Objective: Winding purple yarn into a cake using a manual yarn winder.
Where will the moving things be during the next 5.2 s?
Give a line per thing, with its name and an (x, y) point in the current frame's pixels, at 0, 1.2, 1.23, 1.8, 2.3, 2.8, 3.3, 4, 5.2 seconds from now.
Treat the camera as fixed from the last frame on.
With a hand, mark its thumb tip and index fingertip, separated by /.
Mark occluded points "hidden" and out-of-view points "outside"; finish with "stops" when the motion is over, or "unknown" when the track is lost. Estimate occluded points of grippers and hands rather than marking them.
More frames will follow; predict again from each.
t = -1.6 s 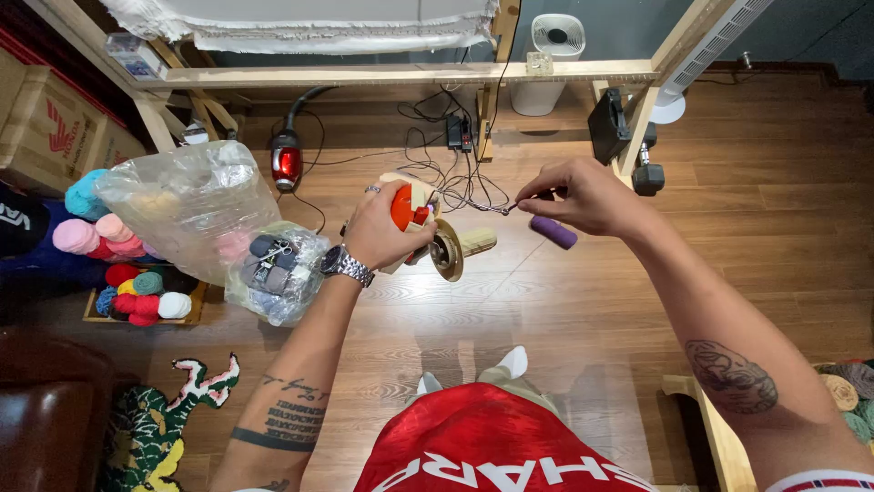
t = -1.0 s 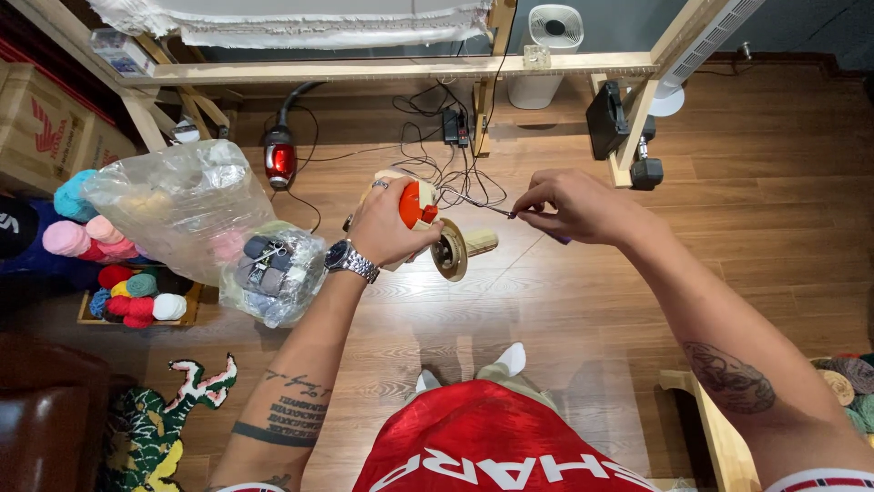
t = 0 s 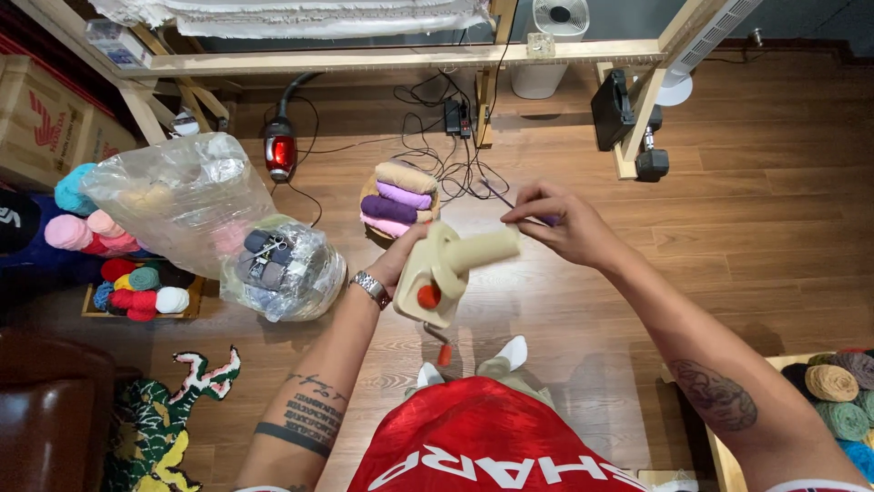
cream and orange yarn winder: (440, 273) (462, 276) (463, 275) (474, 266) (491, 265) (496, 264) (498, 265) (501, 262) (525, 268)
purple yarn strand and cake: (503, 200) (519, 247) (522, 248) (512, 221) (520, 208) (527, 207) (523, 207) (526, 202) (568, 248)
left hand: (434, 234)/(445, 245) (466, 260)/(460, 238) (464, 260)/(459, 238) (455, 236)/(454, 241) (466, 228)/(478, 237) (468, 233)/(486, 234) (481, 236)/(489, 236) (484, 235)/(487, 230) (495, 236)/(517, 244)
right hand: (516, 227)/(509, 221) (512, 215)/(509, 223) (515, 212)/(514, 221) (540, 227)/(531, 217) (539, 211)/(538, 203) (542, 201)/(552, 178) (535, 212)/(538, 193) (540, 201)/(543, 190) (533, 210)/(561, 161)

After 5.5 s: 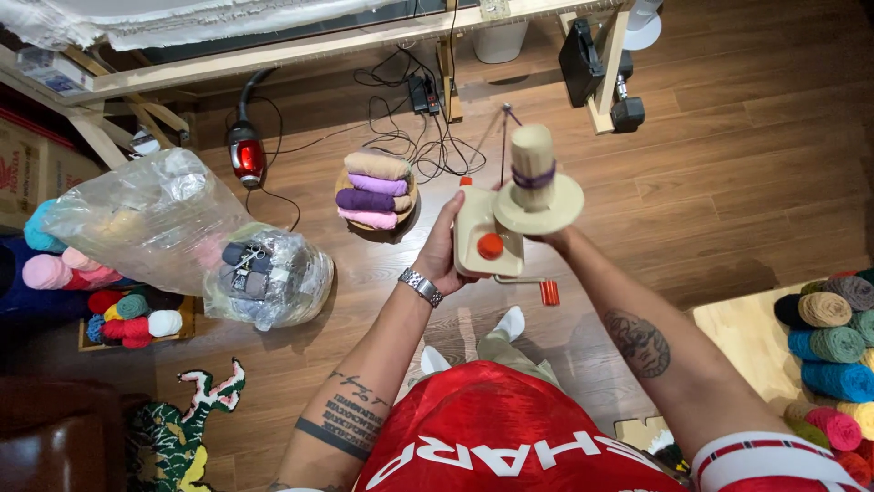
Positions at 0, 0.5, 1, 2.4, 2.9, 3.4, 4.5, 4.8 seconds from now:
cream and orange yarn winder: (505, 221) (466, 168) (456, 157) (470, 162) (471, 161) (468, 172) (468, 176) (461, 164)
purple yarn skein: (520, 194) (526, 190) (492, 169) hidden hidden hidden (301, 396) (264, 461)
purple yarn strand and cake: (533, 176) (471, 108) (454, 92) (465, 104) (483, 105) (475, 120) (482, 127) (482, 110)
left hand: (465, 186)/(508, 199) (449, 174)/(466, 167) (440, 161)/(463, 158) (448, 164)/(467, 157) (448, 162)/(469, 152) (449, 178)/(468, 169) (451, 185)/(451, 184) (449, 172)/(450, 172)
right hand: (488, 210)/(495, 173) (474, 226)/(467, 227) (467, 230)/(461, 226) (523, 222)/(521, 216) (487, 252)/(486, 246) (544, 202)/(541, 193) (535, 205)/(539, 196) (474, 259)/(476, 252)

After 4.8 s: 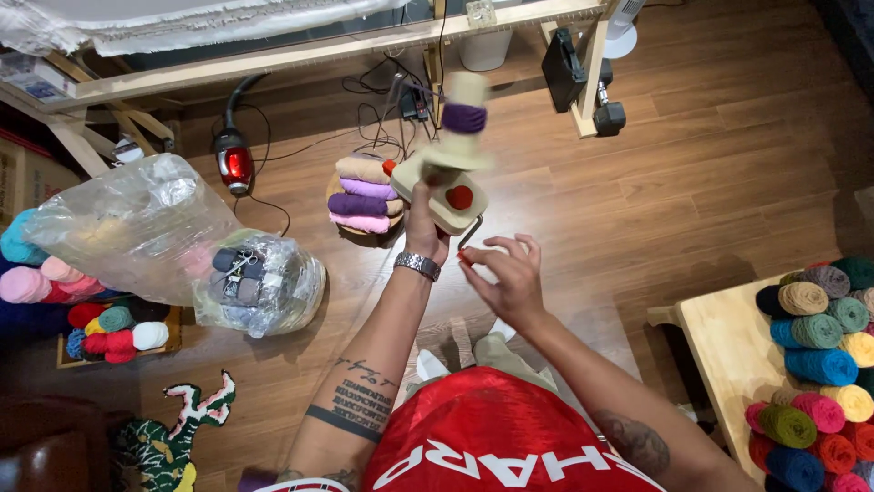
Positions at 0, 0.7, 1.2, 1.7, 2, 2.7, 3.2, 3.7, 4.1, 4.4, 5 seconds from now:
cream and orange yarn winder: (447, 171) (434, 183) (434, 189) (455, 191) (486, 190) (628, 256) (696, 306) (760, 362) (781, 371) (743, 365) (715, 342)
purple yarn skein: (257, 481) hidden hidden hidden hidden hidden outside outside hidden hidden hidden
purple yarn strand and cake: (464, 118) (442, 132) (448, 138) (477, 144) (510, 136) (671, 217) (744, 272) (816, 337) (833, 357) (777, 345) (763, 319)
left hand: (435, 179)/(435, 179) (424, 190)/(425, 189) (418, 192)/(413, 189) (441, 193)/(432, 191) (479, 188)/(474, 185) (605, 248)/(606, 235) (669, 286)/(671, 272) (739, 343)/(734, 336) (752, 356)/(736, 336) (713, 344)/(694, 322) (698, 332)/(687, 324)
right hand: (463, 264)/(464, 257) (478, 259)/(472, 250) (446, 286)/(448, 275) (490, 263)/(492, 252) (552, 242)/(559, 235) (691, 340)/(707, 335) (741, 401)/(760, 400) (807, 466)/(827, 460) (829, 476)/(861, 476) (732, 447)/(755, 444) (674, 430)/(689, 424)

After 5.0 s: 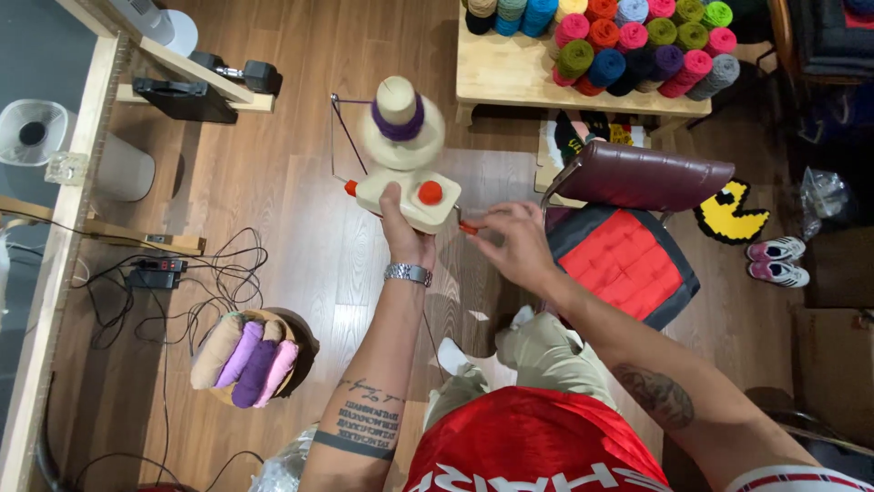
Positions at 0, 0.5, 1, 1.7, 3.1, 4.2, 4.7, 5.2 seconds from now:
cream and orange yarn winder: (406, 171) (411, 189) (394, 186) (325, 214) (213, 423) (140, 428) (116, 440) (85, 472)
purple yarn skein: hidden hidden hidden hidden (345, 462) outside outside hidden
purple yarn strand and cake: (397, 119) (418, 139) (395, 133) (307, 165) (150, 391) (86, 389) (54, 410) (9, 448)
left hand: (391, 184)/(394, 176) (404, 200)/(404, 193) (386, 197)/(377, 193) (313, 229)/(306, 223) (215, 430)/(216, 416) (155, 439)/(172, 408) (119, 468)/(142, 425) outside/(93, 452)
right hand: (471, 239)/(468, 225) (493, 221)/(489, 208) (473, 193)/(471, 177) (404, 213)/(400, 198) (280, 385)/(260, 377) (188, 383)/(168, 378) (205, 399)/(185, 393) (209, 442)/(206, 451)

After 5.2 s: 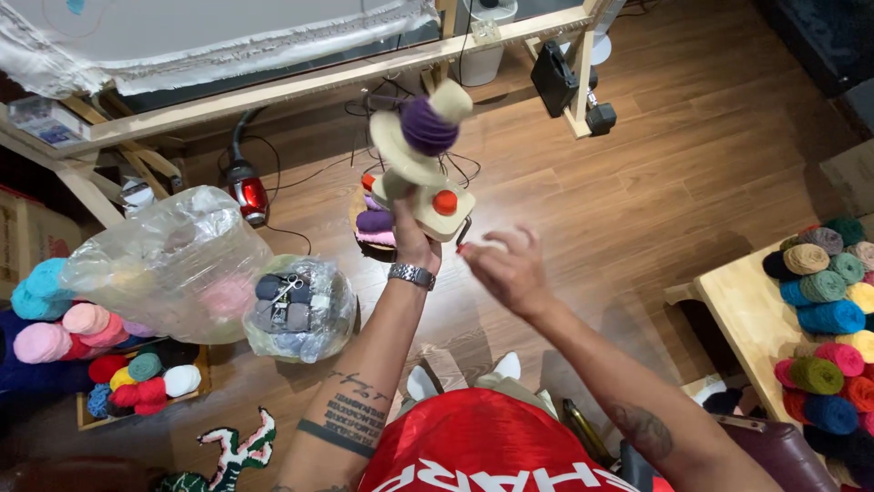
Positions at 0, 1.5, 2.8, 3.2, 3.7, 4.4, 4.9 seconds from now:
purple yarn skein: hidden (378, 290) (374, 276) (377, 272) hidden hidden (434, 288)
purple yarn strand and cake: (429, 126) (434, 125) (422, 129) (428, 120) (440, 127) (443, 138) (442, 124)
left hand: (410, 179)/(417, 174) (413, 193)/(419, 193) (401, 183)/(399, 181) (404, 198)/(403, 196) (404, 188)/(406, 184) (413, 193)/(411, 189) (410, 187)/(422, 182)
right hand: (471, 257)/(465, 258) (504, 199)/(501, 189) (468, 233)/(471, 225) (480, 216)/(480, 203) (457, 266)/(457, 252) (488, 239)/(495, 222) (466, 260)/(466, 247)

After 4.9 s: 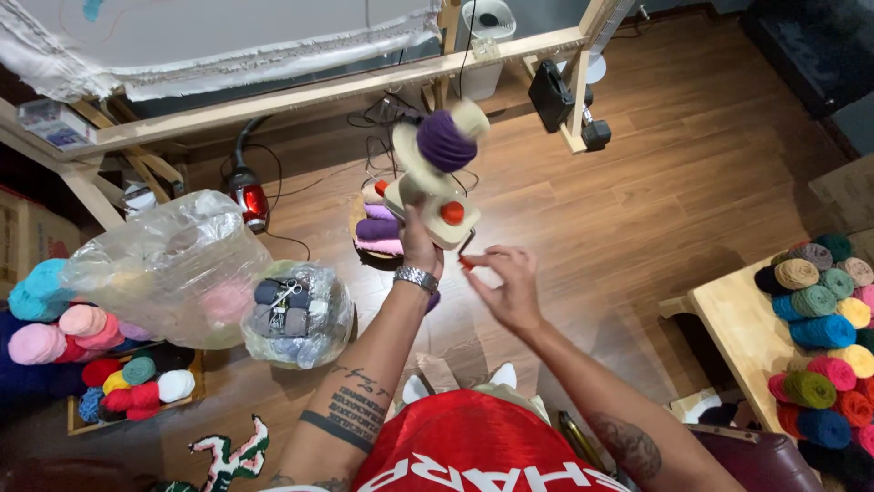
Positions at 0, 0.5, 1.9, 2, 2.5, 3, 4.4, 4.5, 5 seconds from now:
purple yarn skein: (433, 301) (433, 321) hidden hidden (401, 290) hidden hidden hidden (288, 424)
left hand: (413, 200)/(424, 195) (436, 183)/(442, 178) (430, 185)/(435, 179) (426, 188)/(432, 178) (418, 202)/(430, 200) (429, 198)/(442, 199) (426, 184)/(427, 181) (416, 195)/(426, 191) (426, 188)/(428, 191)
right hand: (466, 274)/(466, 261) (471, 259)/(479, 242) (482, 244)/(490, 224) (460, 273)/(464, 255) (514, 221)/(519, 206) (501, 250)/(504, 233) (458, 280)/(461, 264) (468, 271)/(471, 254) (476, 263)/(482, 246)

